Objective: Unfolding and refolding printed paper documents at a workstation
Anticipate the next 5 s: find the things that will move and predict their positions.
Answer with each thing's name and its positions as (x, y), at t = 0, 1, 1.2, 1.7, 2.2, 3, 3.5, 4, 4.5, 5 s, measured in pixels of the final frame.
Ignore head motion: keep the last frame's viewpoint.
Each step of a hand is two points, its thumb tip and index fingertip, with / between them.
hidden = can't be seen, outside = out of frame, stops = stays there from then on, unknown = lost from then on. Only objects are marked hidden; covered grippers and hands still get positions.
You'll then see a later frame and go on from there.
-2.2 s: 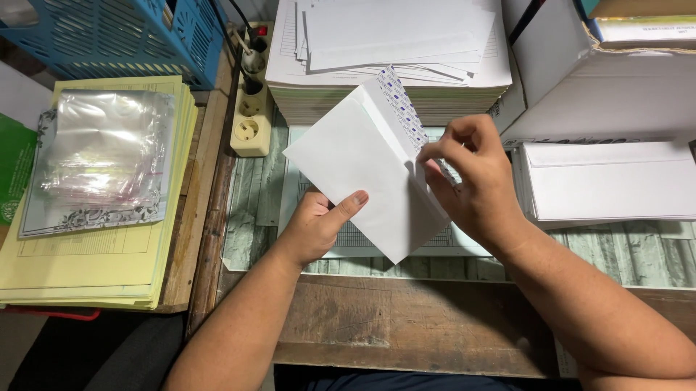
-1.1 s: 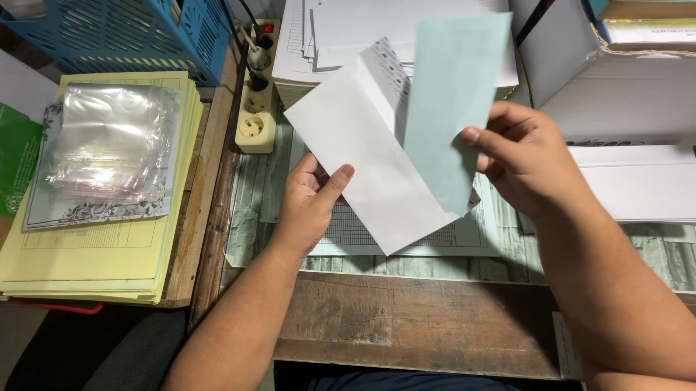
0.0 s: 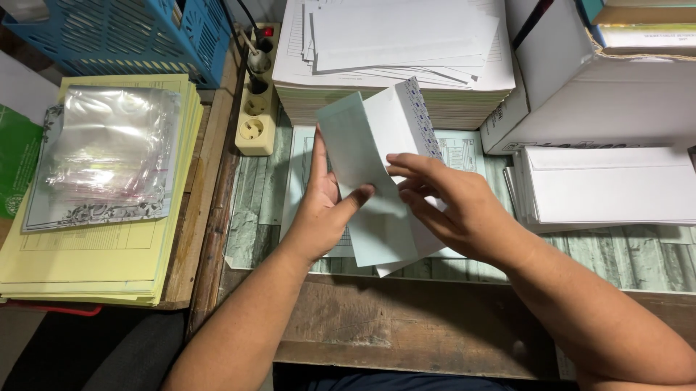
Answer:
white envelope: (405, 152) (424, 110) (418, 83) (406, 34) stops
light blue printed form: (365, 179) (335, 162) (335, 165) (339, 165) (366, 172) (378, 211) (374, 158) (401, 165) (392, 191) (393, 189)
left hand: (369, 186)/(314, 129) (319, 161)/(303, 155) (323, 162)/(305, 157) (327, 164)/(308, 154) (394, 196)/(363, 152) (388, 225)/(395, 191) (324, 159)/(335, 142) (317, 165)/(315, 154) (303, 183)/(295, 171) (308, 173)/(295, 148)
right hand: (410, 199)/(394, 160) (491, 61)/(477, 56) outside (407, 86)/(402, 70) (389, 196)/(390, 175) (377, 214)/(372, 196) (454, 143)/(451, 137) (495, 152)/(513, 130) (489, 188)/(479, 175) (477, 177)/(478, 161)

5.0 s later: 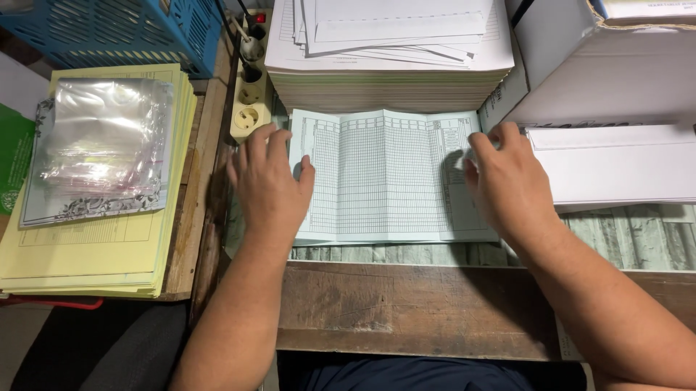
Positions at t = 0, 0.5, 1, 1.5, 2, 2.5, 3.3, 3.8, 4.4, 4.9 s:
left hand: (301, 162)/(286, 137) (411, 211)/(404, 168) (368, 184)/(327, 141) (414, 209)/(402, 158) (406, 212)/(380, 150) (360, 176)/(308, 138) (386, 230)/(370, 155) (385, 192)/(355, 144) (396, 201)/(392, 154) (369, 189)/(309, 143)
right hand: (473, 162)/(473, 145) (407, 184)/(400, 146) (397, 183)/(416, 140) (402, 184)/(439, 136) (390, 184)/(405, 136) (416, 174)/(449, 136) (395, 202)/(396, 154) (399, 184)/(425, 138) (394, 185)/(396, 145) (406, 195)/(449, 144)

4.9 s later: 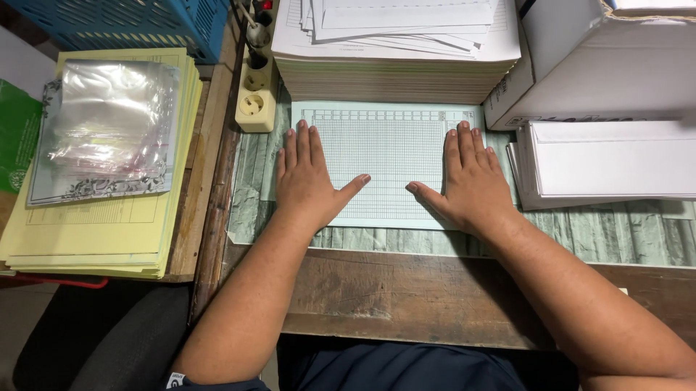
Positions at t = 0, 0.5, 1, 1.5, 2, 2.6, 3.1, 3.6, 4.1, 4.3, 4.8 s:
white envelope: (616, 159) (616, 159) (616, 159) (595, 155) (587, 118) (399, 154) (398, 145) (400, 151) (395, 154) (400, 154) (411, 136)
light blue printed form: hidden hidden hidden hidden hidden hidden hidden hidden (442, 115) (517, 80) (378, 198)
left hand: (371, 178)/(313, 131) (350, 155)/(300, 127) (360, 158)/(337, 123) (366, 160)/(349, 127) (392, 192)/(384, 137) (388, 185)/(395, 180) (385, 188)/(392, 176) (392, 185)/(397, 183) (381, 171)/(383, 149) (363, 157)/(301, 98) (353, 170)/(394, 167)
right hand: (407, 185)/(452, 136) (421, 179)/(463, 135) (599, 150)/(579, 117) (584, 145)/(593, 125) (604, 116)/(620, 93) (423, 195)/(423, 136) (455, 158)/(448, 148) (435, 179)/(436, 161) (464, 161)/(468, 141) (528, 107)/(535, 84) (419, 197)/(413, 171)

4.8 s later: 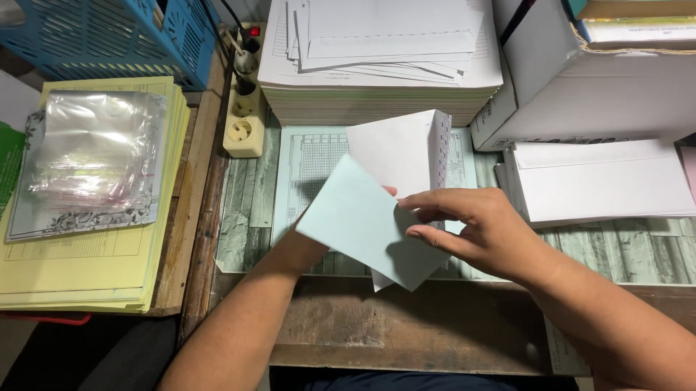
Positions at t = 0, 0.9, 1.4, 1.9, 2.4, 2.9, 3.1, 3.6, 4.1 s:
white envelope: (400, 163) (395, 203) (452, 56) (390, 22) stops
light blue printed form: (370, 223) (395, 349) (395, 349) (395, 349) (384, 354) (380, 347) (373, 342) (375, 338) (393, 235)
left hand: (342, 201)/(384, 195) (365, 200)/(381, 176) (347, 182)/(357, 169) (338, 181)/(350, 169) (340, 178)/(351, 166) (343, 177)/(352, 163) (341, 177)/(352, 164) (343, 175)/(356, 167) (325, 168)/(350, 171)
right hand: (409, 228)/(402, 202) (419, 199)/(410, 187) (487, 41)/(472, 39) (404, 81)/(387, 56) (423, 362)/(381, 287) (418, 343)/(394, 311) (410, 342)/(384, 312) (417, 363)/(393, 318) (434, 230)/(423, 211)

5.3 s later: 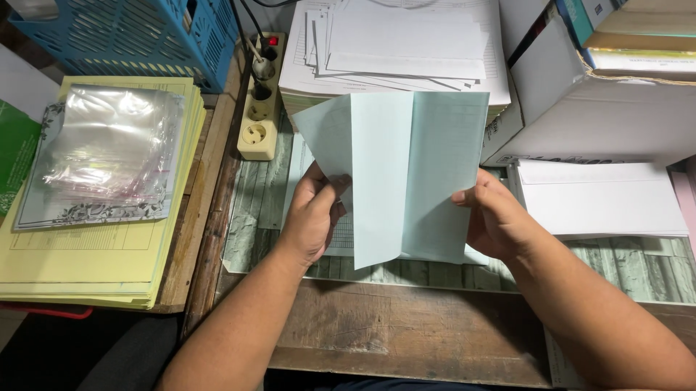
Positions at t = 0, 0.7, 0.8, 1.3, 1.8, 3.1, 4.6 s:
light blue printed form: (391, 174) (419, 171) (425, 175) (516, 164) (396, 182) (408, 211) (392, 198)
left hand: (349, 179)/(350, 157) (332, 171)/(328, 172) (334, 175)/(318, 148) (390, 260)/(387, 180) (369, 206)/(375, 185) (353, 220)/(362, 200) (319, 180)/(291, 132)
right hand: (452, 197)/(446, 182) (499, 189)/(493, 189) (504, 192)/(475, 174) (529, 225)/(517, 172) (420, 259)/(397, 201) (456, 166)/(466, 129) (465, 185)/(471, 136)

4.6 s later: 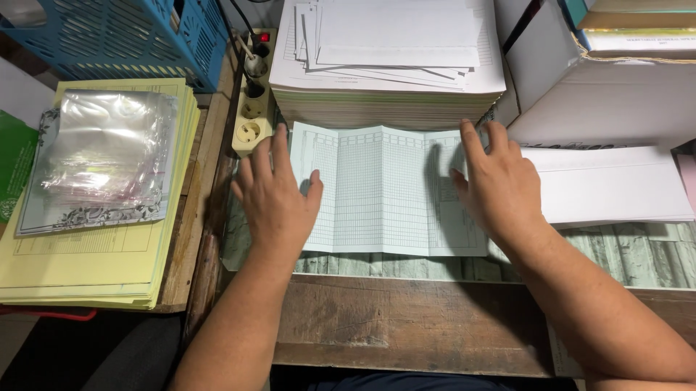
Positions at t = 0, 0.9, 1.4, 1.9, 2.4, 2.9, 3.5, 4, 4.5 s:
left hand: (313, 176)/(281, 128) (378, 208)/(348, 163) (394, 210)/(384, 167) (402, 222)/(396, 176) (343, 185)/(315, 157) (395, 208)/(387, 169) (355, 183)/(315, 144) (376, 207)/(367, 176) (377, 210)/(369, 181)
right hand: (461, 175)/(465, 126) (406, 210)/(403, 163) (414, 205)/(426, 160) (403, 206)/(400, 164) (423, 194)/(439, 162) (395, 199)/(402, 162) (432, 204)/(432, 172) (551, 184)/(542, 150) (569, 167)/(574, 155)

